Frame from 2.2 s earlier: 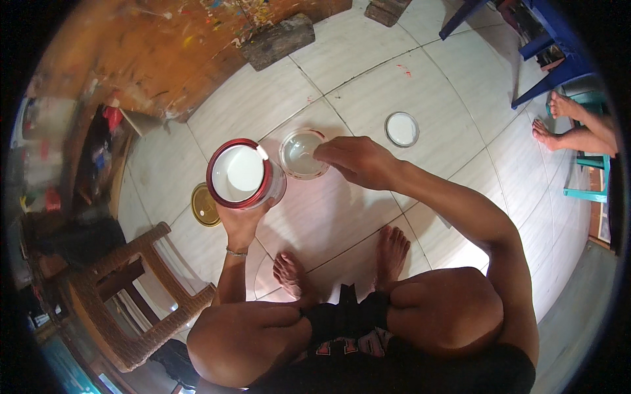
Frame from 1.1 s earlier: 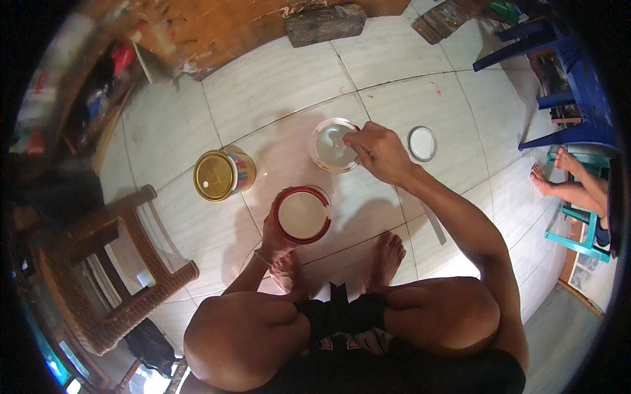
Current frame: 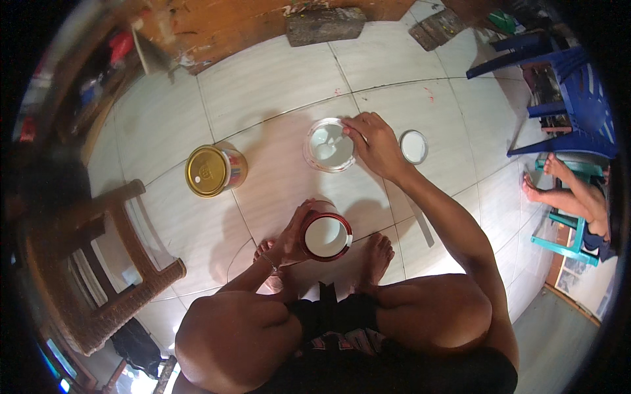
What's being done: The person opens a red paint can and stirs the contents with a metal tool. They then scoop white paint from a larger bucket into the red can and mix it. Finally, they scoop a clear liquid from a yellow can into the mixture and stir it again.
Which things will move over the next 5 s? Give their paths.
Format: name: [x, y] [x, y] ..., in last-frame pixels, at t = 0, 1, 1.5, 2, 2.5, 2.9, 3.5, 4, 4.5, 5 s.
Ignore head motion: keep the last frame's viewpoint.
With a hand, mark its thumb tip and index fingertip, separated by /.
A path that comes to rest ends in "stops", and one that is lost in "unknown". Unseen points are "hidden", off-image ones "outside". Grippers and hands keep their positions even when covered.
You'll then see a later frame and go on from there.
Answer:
red paint can: [325, 233] [330, 231] [323, 228] [342, 222] [351, 212] [349, 214] [350, 215] [348, 217] [339, 227] [338, 211]
red can lid with white underside: [412, 147] [411, 146] [416, 155] [418, 187] [353, 216] [346, 219] [350, 219] [347, 223] [340, 233] [340, 219]
left hand: [301, 347]/[313, 329] [285, 331]/[298, 306] [271, 255]/[271, 238] [324, 233]/[312, 201] [350, 230]/[341, 190] [349, 231]/[339, 187] [348, 232]/[335, 186] [349, 233]/[334, 188] [340, 227]/[337, 195] [346, 219]/[349, 198]
right hand: [348, 134]/[344, 122] [411, 167]/[428, 131] [413, 174]/[430, 142] [422, 207]/[430, 166] [382, 236]/[366, 201] [353, 245]/[323, 210] [351, 250]/[339, 194] [335, 257]/[325, 194] [323, 259]/[308, 199] [332, 233]/[323, 185]

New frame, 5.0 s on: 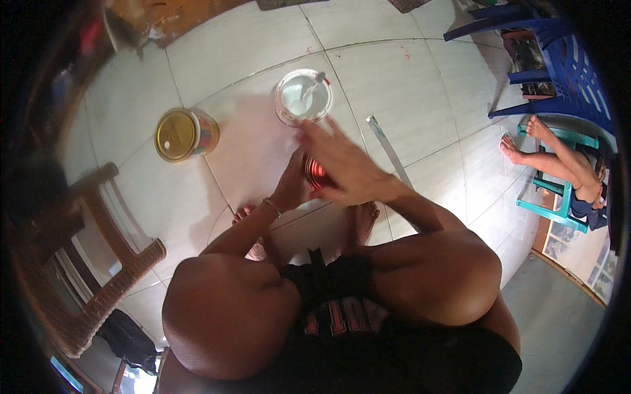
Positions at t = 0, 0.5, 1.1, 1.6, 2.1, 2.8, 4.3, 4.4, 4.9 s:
red paint can: [317, 171] [331, 171] [331, 169] [337, 169] hidden hidden hidden hidden hidden
red can lid with white underside: [318, 172] [332, 172] [332, 171] [342, 169] hidden hidden hidden hidden hidden
left hand: [326, 178]/[328, 156] [317, 162]/[315, 150] [305, 178]/[296, 146] [335, 199]/[329, 142] unknown
right hand: [312, 188]/[299, 137] [348, 143]/[339, 144] [360, 153]/[352, 140] [338, 197]/[339, 148] unknown

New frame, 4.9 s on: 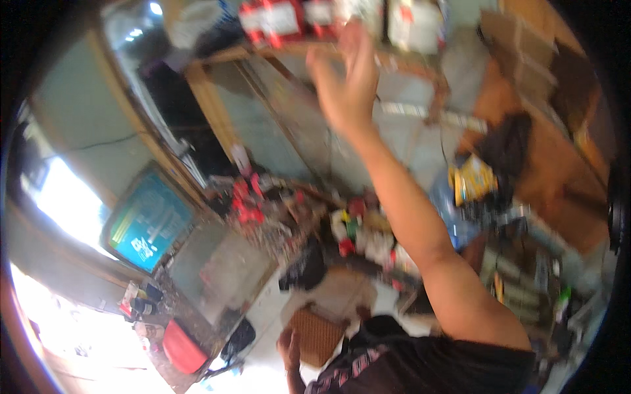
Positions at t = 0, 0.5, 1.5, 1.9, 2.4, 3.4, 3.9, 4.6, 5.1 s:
yellow can with colorful label: [381, 353] [381, 353] [380, 355] [387, 354] [391, 353] [390, 355] [393, 359] [401, 366] [404, 368]
gold can lid: [382, 354] [382, 354] [381, 356] [387, 354] [393, 358] [430, 390] [410, 393] stops
left hand: [296, 333]/[295, 333] outside/[299, 390] [380, 363]/[383, 346] [385, 361]/[389, 346] [390, 361]/[390, 345] [388, 363]/[389, 350] [388, 367]/[394, 353] [394, 370]/[404, 357] [397, 371]/[407, 360]
right hand: [306, 55]/[343, 23] outside [379, 361]/[388, 349] [386, 359]/[394, 348] [389, 363]/[398, 353] outside/[434, 389] [404, 393]/outside [414, 370]/[417, 368] [411, 380]/[413, 378]

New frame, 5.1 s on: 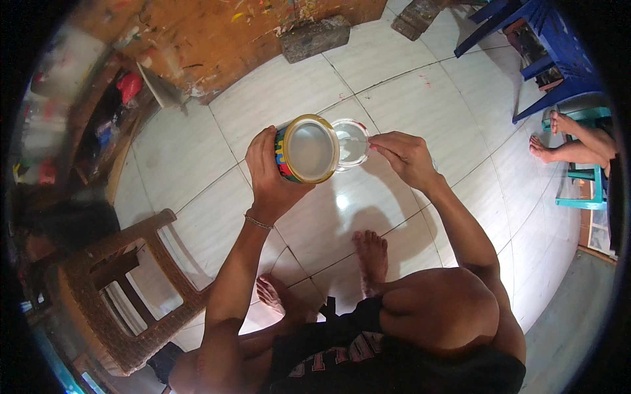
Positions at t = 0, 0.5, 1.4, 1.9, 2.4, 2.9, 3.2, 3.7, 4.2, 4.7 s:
yellow can with colorful label: [307, 150] [316, 143] [294, 141] [283, 145] [283, 142] [285, 125] [291, 111] [273, 127] [278, 143] [301, 149]
white plastic spoon: [359, 145] [388, 131] [357, 147] [354, 149] [348, 149] [348, 147] [351, 145] [351, 144] [347, 143] [380, 126]
left hand: [316, 174]/[276, 128] [318, 167]/[286, 123] [317, 167]/[273, 126] [307, 178]/[273, 135] [311, 169]/[271, 127] [319, 147]/[253, 121] [319, 135]/[251, 116] [302, 140]/[246, 133] [302, 154]/[254, 144] [317, 173]/[266, 135]
right hand: [374, 150]/[371, 143] [431, 118]/[421, 118] [374, 155]/[370, 148] [364, 150]/[362, 146] [360, 142]/[357, 139] [365, 141]/[361, 139] [367, 138]/[364, 137] [369, 138]/[367, 134] [380, 137]/[378, 135] [430, 108]/[417, 107]

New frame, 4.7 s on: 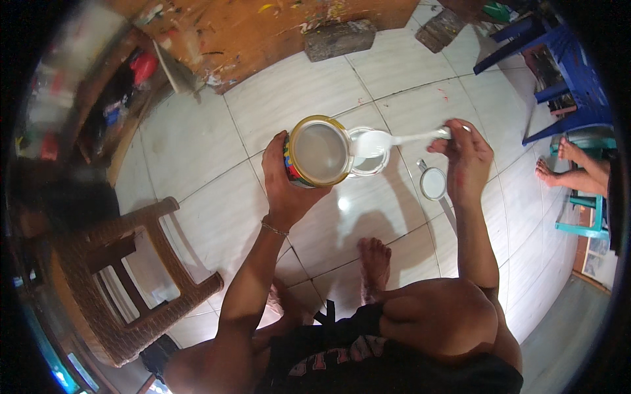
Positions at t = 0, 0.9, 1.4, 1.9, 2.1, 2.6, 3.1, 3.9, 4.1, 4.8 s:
yellow can with colorful label: [317, 152] [337, 157] [321, 156] [318, 154] [319, 154] [322, 153] [326, 153] [330, 155] [334, 154] [336, 156]
white plastic spoon: [404, 139] [367, 146] [375, 131] [403, 127] [408, 128] [416, 133] [403, 139] [407, 140] [403, 133] [367, 147]
left hand: [331, 177]/[283, 133] [341, 185]/[309, 135] [330, 181]/[304, 140] [326, 181]/[296, 137] [328, 178]/[301, 136] [330, 178]/[300, 135] [333, 178]/[304, 136] [338, 182]/[304, 136] [339, 182]/[307, 135] [341, 184]/[310, 136]
right hand: [451, 124]/[438, 122] [384, 128]/[375, 133] [418, 108]/[408, 111] [442, 109]/[430, 108] [439, 121]/[429, 118] [445, 137]/[438, 131] [426, 144]/[420, 138] [448, 129]/[437, 129] [446, 118]/[434, 119] [376, 130]/[369, 137]

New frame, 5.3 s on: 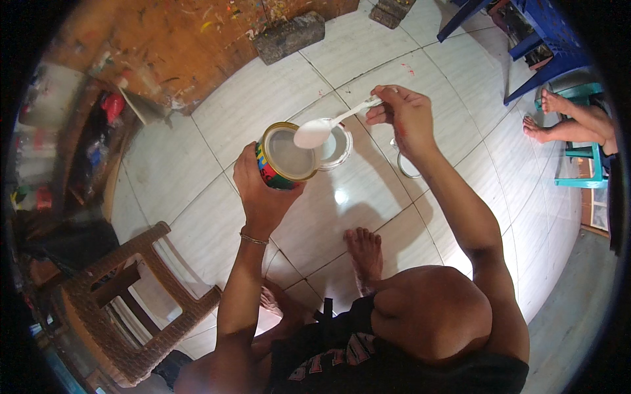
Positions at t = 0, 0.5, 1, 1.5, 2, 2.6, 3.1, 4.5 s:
yellow can with colorful label: [287, 156] [282, 154] [284, 158] [300, 150] [301, 147] [247, 155] [245, 177] [248, 180]
white plastic spoon: [337, 119] [347, 127] [340, 140] [342, 148] [345, 146] [330, 138] [331, 140] [333, 143]
left hand: [300, 181]/[261, 143] [296, 179]/[255, 143] [302, 185]/[264, 144] [304, 175]/[271, 134] [305, 173]/[276, 139] [272, 175]/[228, 153] [274, 192]/[236, 178] [349, 170]/[313, 132]
right hand: [377, 87]/[370, 92] [368, 117]/[361, 116] [355, 147]/[351, 142] [355, 157]/[347, 148] [357, 157]/[353, 148] [341, 143]/[337, 137] [335, 143]/[335, 144] [340, 145]/[338, 141]

